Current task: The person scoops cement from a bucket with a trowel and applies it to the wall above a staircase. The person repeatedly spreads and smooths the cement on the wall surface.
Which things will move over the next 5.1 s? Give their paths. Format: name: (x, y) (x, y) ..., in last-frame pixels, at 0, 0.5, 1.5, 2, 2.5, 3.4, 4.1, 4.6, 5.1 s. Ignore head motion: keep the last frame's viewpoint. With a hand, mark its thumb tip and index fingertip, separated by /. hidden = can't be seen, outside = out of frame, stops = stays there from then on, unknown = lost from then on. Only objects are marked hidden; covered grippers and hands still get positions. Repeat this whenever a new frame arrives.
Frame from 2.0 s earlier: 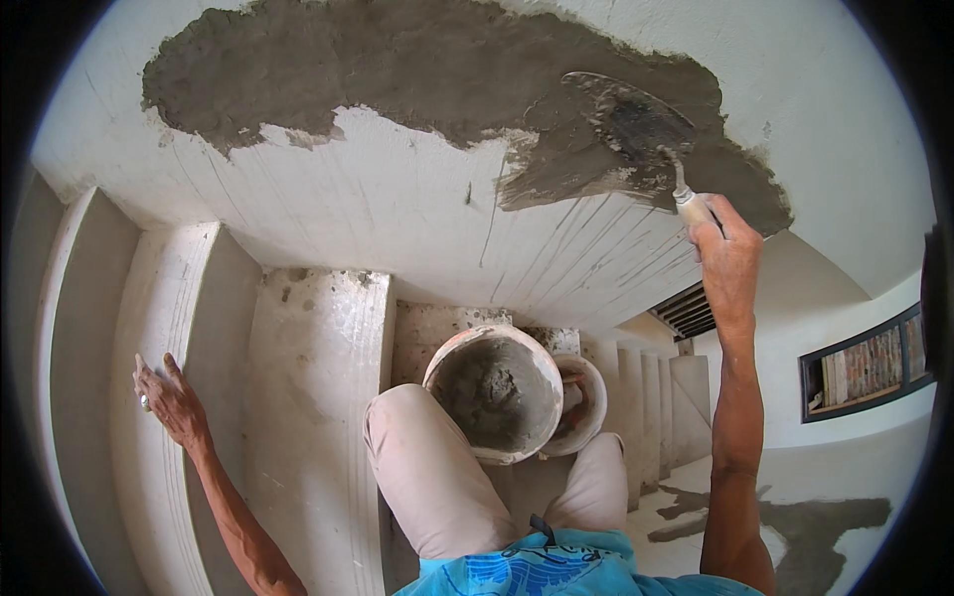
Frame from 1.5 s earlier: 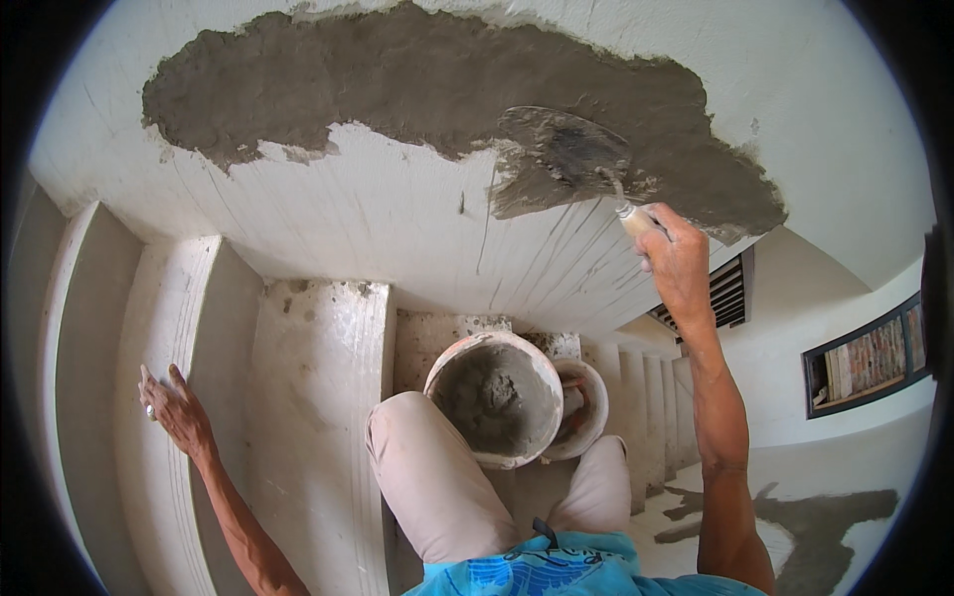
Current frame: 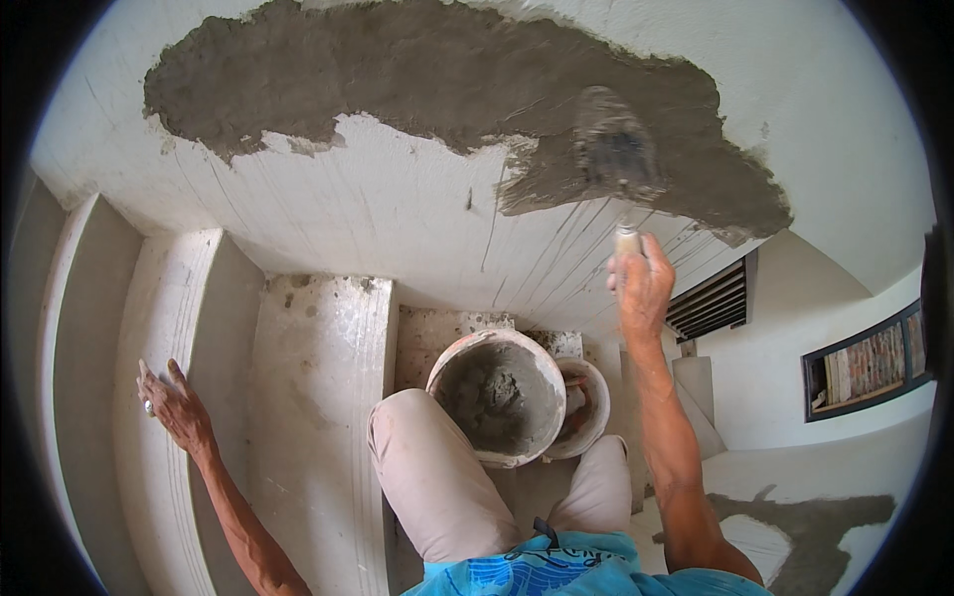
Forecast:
metal trowel with wooden handle: (620, 167) (578, 161) (583, 169) (606, 183) (609, 188) (650, 182) (670, 200) (673, 201) (589, 163)
right hand: (627, 255)/(613, 245) (599, 249)/(598, 252) (608, 260)/(598, 257) (623, 267)/(611, 263) (623, 273)/(614, 265) (652, 266)/(635, 258) (666, 277)/(653, 267) (666, 278)/(652, 265) (605, 254)/(591, 248)

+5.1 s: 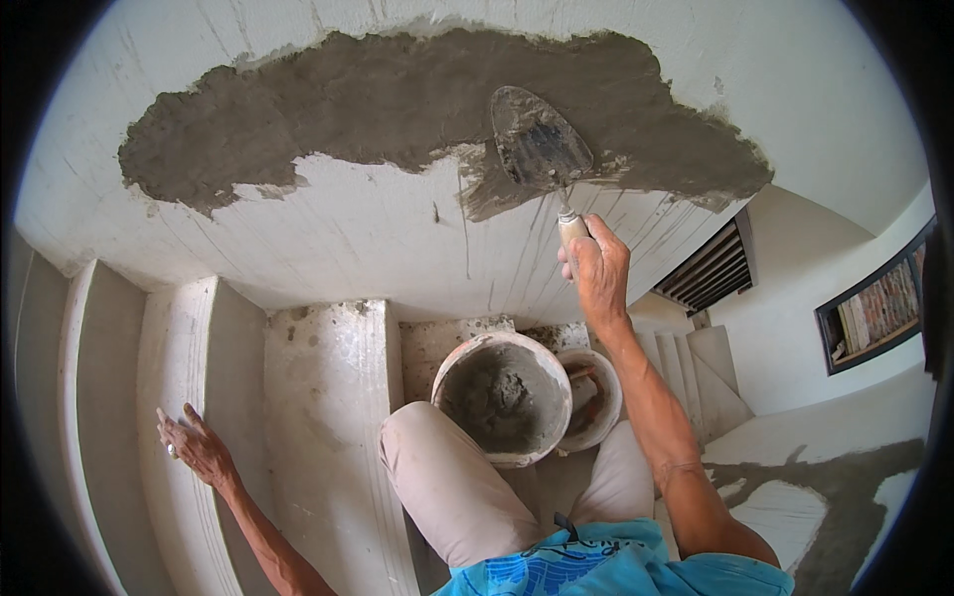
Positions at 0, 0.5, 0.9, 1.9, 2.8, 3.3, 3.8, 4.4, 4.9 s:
metal trowel with wooden handle: (549, 156) (532, 169) (578, 177) (582, 164) (553, 175) (547, 181) (557, 173) (590, 152) (576, 161)
right hand: (580, 244)/(566, 240) (573, 252)/(561, 246) (588, 259)/(575, 253) (576, 249)/(563, 248) (566, 258)/(555, 253) (567, 261)/(560, 254) (580, 253)/(569, 243) (611, 236)/(596, 233) (613, 241)/(596, 232)

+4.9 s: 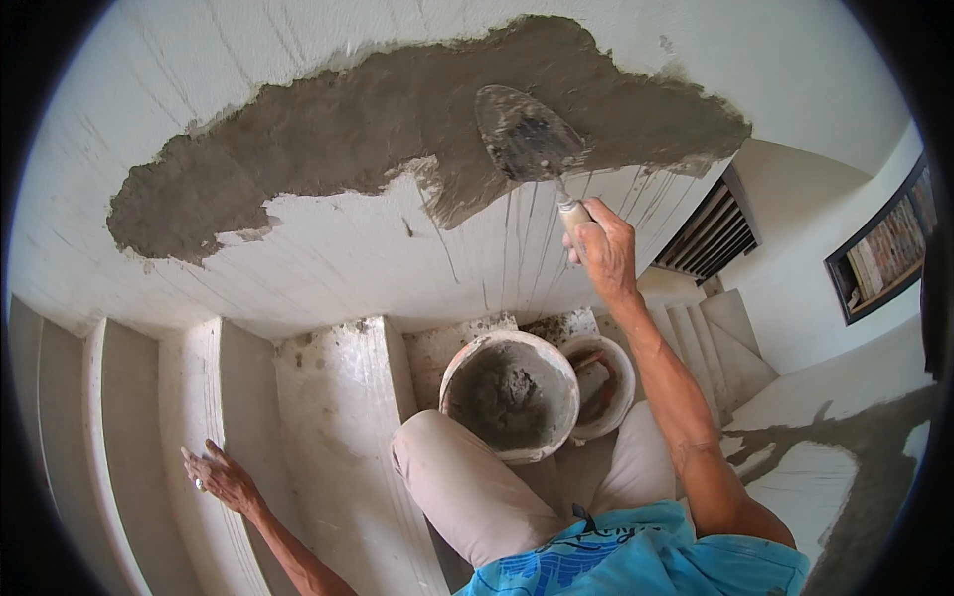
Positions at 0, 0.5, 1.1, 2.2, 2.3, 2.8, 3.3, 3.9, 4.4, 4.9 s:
metal trowel with wooden handle: (538, 150) (559, 150) (588, 146) (542, 149) (548, 147) (568, 147) (579, 143) (599, 158) (589, 149) (598, 165)
right hand: (588, 225)/(571, 218) (595, 230)/(578, 222) (618, 230)/(599, 223) (588, 230)/(574, 224) (592, 226)/(579, 220) (601, 230)/(586, 221) (611, 229)/(597, 221) (623, 238)/(608, 235) (618, 225)/(599, 225) (630, 244)/(611, 242)

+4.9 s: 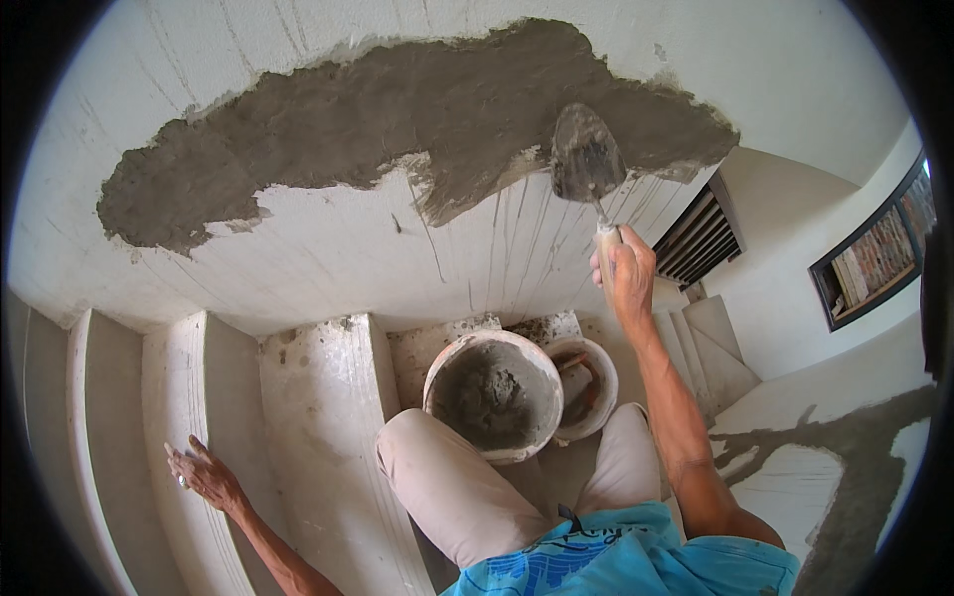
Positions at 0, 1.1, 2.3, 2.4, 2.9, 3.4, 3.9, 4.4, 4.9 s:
metal trowel with wooden handle: (589, 168) (593, 153) (584, 124) (582, 125) (578, 128) (583, 139) (590, 140) (576, 141) (537, 138)
right hand: (618, 247)/(599, 244) (618, 233)/(596, 227) (622, 204)/(600, 202) (621, 202)/(600, 201) (619, 204)/(600, 205) (625, 214)/(607, 213) (630, 215)/(613, 213) (620, 216)/(602, 216) (587, 210)/(573, 214)

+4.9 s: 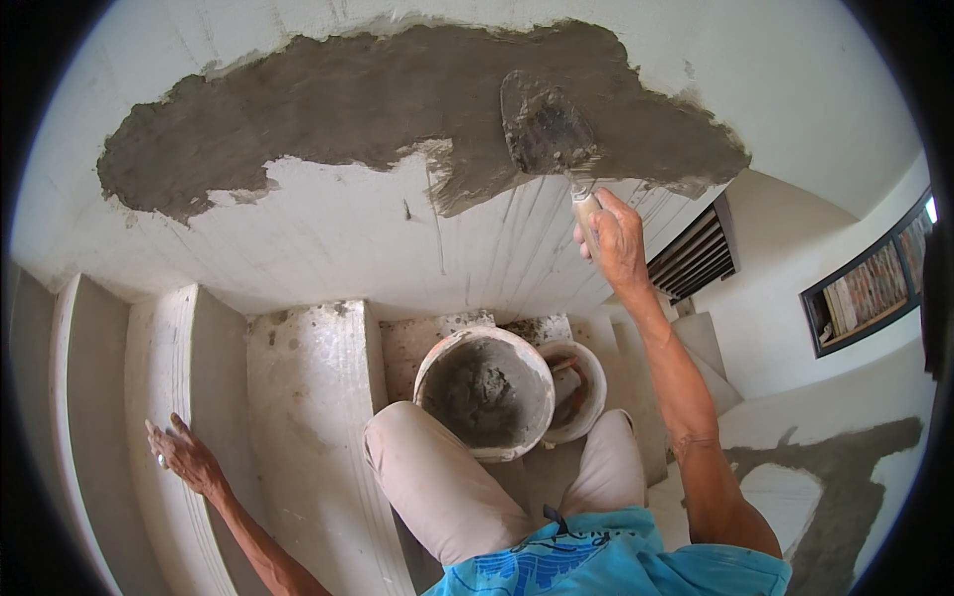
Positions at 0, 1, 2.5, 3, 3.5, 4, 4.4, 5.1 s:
metal trowel with wooden handle: (555, 139) (518, 147) (559, 150) (557, 164) (562, 153) (542, 173) (528, 205) (543, 169)
right hand: (598, 215)/(583, 218) (571, 217)/(556, 221) (602, 231)/(584, 229) (600, 239)/(583, 240) (603, 229)/(585, 232) (594, 243)/(579, 245) (585, 258)/(576, 265) (591, 240)/(577, 241)

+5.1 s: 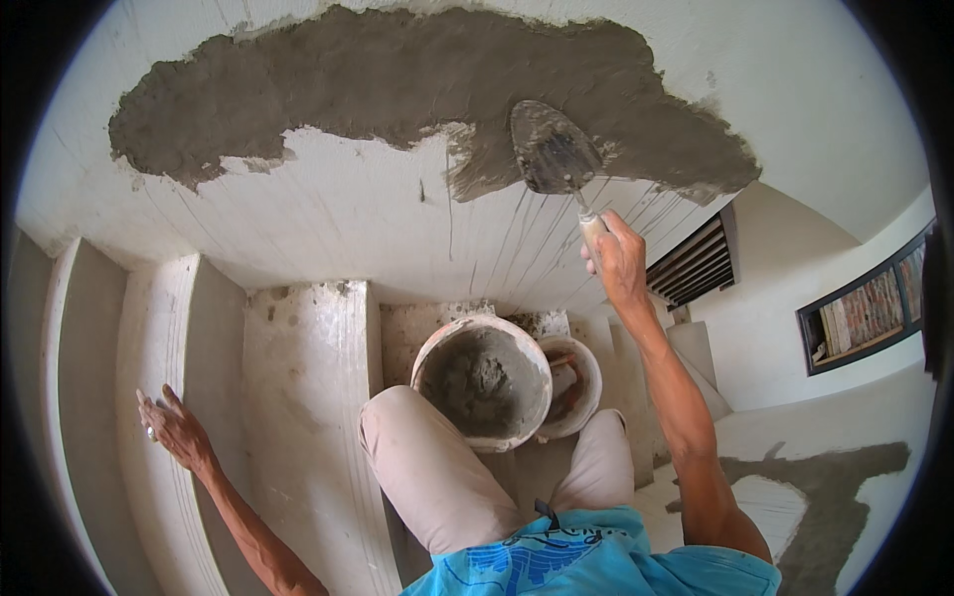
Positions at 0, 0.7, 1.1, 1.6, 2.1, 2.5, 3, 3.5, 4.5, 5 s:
metal trowel with wooden handle: (560, 162) (603, 138) (593, 152) (584, 173) (566, 200) (563, 189) (568, 121) (544, 147) (495, 139) (495, 137)
right hand: (603, 237)/(589, 236) (634, 215)/(618, 217) (635, 232)/(618, 231) (634, 241)/(621, 248) (626, 253)/(617, 264) (624, 247)/(611, 253) (627, 196)/(613, 208) (611, 214)/(604, 222) (561, 205)/(565, 218) (560, 203)/(564, 219)

